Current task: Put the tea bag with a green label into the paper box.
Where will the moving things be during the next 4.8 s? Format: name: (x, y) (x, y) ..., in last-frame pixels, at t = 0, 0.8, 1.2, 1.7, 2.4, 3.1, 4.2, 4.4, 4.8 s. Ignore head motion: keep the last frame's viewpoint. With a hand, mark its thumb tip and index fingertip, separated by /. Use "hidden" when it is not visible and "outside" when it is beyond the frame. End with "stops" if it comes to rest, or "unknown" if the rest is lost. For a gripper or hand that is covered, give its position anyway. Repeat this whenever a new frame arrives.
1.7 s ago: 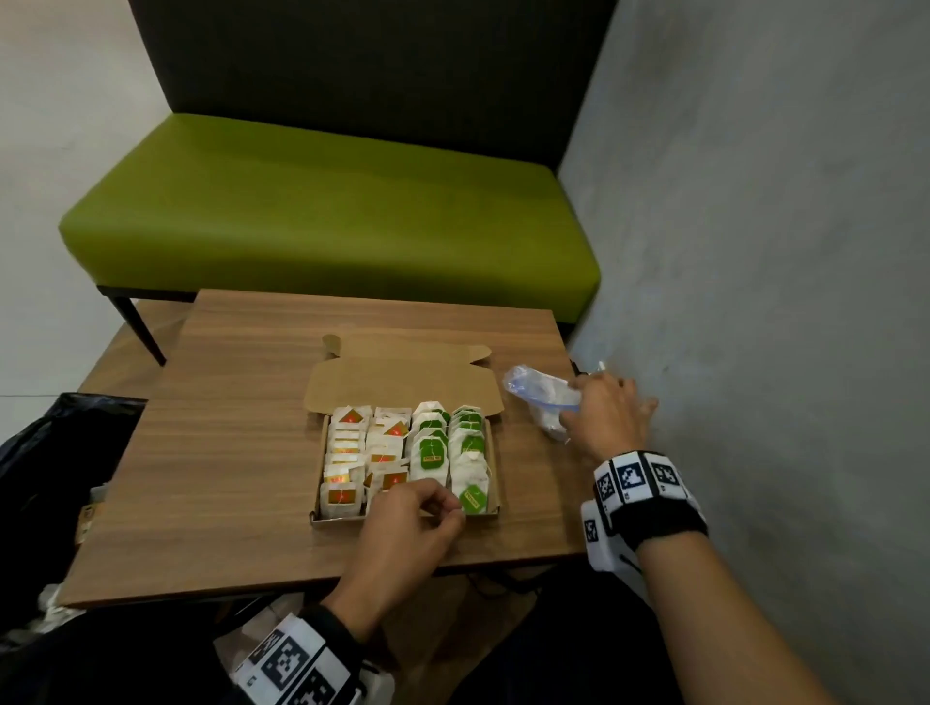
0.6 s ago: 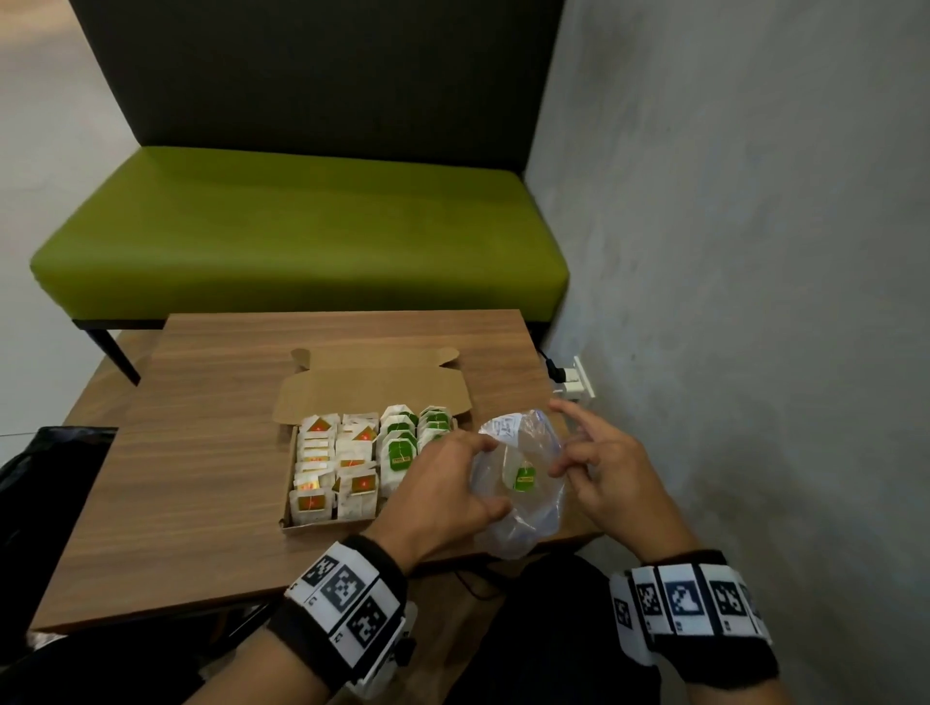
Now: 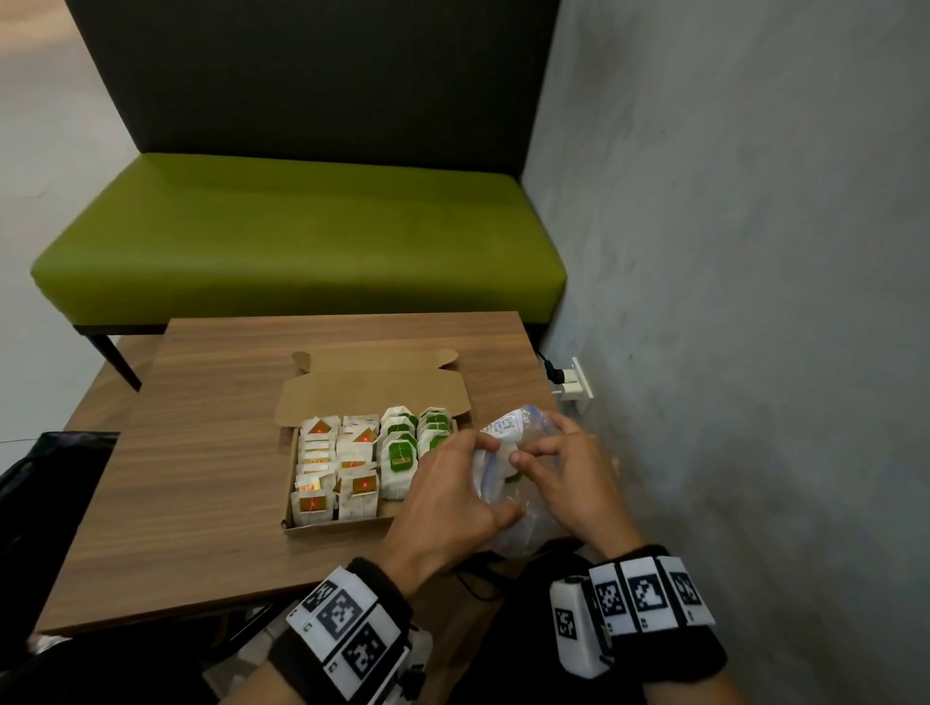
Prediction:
clear plastic bag: (514, 477) (518, 433) (495, 431) stops
tea bag with green label: (513, 470) (580, 415) (540, 458) (510, 444) (506, 473) (466, 453) (472, 430) (473, 449) (485, 475)
left hand: (526, 508)/(498, 439) (533, 472)/(515, 416) (511, 460)/(522, 419) (509, 451)/(512, 450) (503, 461)/(501, 479) (464, 453)/(464, 472) (466, 430)/(475, 448) (468, 443)/(476, 461) (483, 464)/(489, 481)
right hand: (502, 455)/(503, 459) (595, 410)/(593, 417) (554, 449)/(559, 461) (510, 520)/(503, 466) (546, 432)/(465, 467) (515, 486)/(455, 493) (492, 468)/(456, 485) (488, 475)/(468, 457) (499, 444)/(485, 433)

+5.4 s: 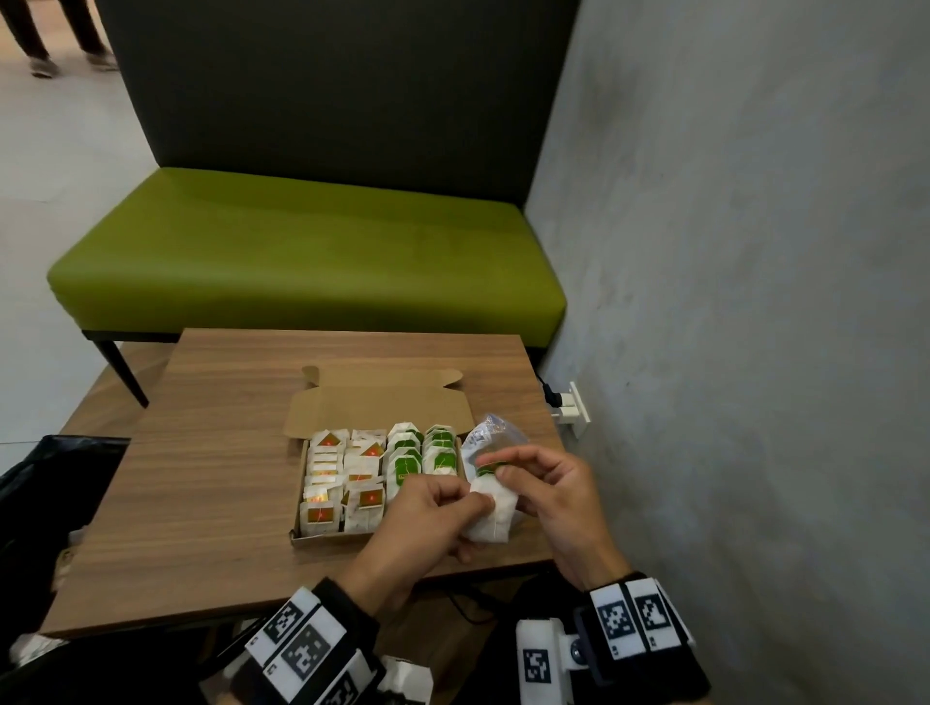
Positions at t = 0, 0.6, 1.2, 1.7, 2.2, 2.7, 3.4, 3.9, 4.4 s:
clear plastic bag: (496, 440) (496, 440) (496, 440) (496, 440) (496, 440) (504, 477) (490, 539) (472, 524) (437, 523)
tea bag with green label: (491, 506) (472, 508) (440, 504) (406, 496) stops
left hand: (491, 497)/(489, 521) (469, 485)/(477, 505) (433, 492)/(445, 500) (382, 527)/(388, 507) (386, 530)/(392, 513) (420, 523)/(431, 508) (508, 595)/(492, 487) (501, 587)/(479, 464) (437, 495)/(459, 474)
right hand: (499, 473)/(490, 462) (481, 489)/(471, 477) (446, 489)/(444, 477) (413, 485)/(414, 478) (414, 480)/(417, 464) (539, 458)/(538, 451) (536, 521)/(528, 493) (496, 529)/(477, 499) (454, 567)/(461, 509)

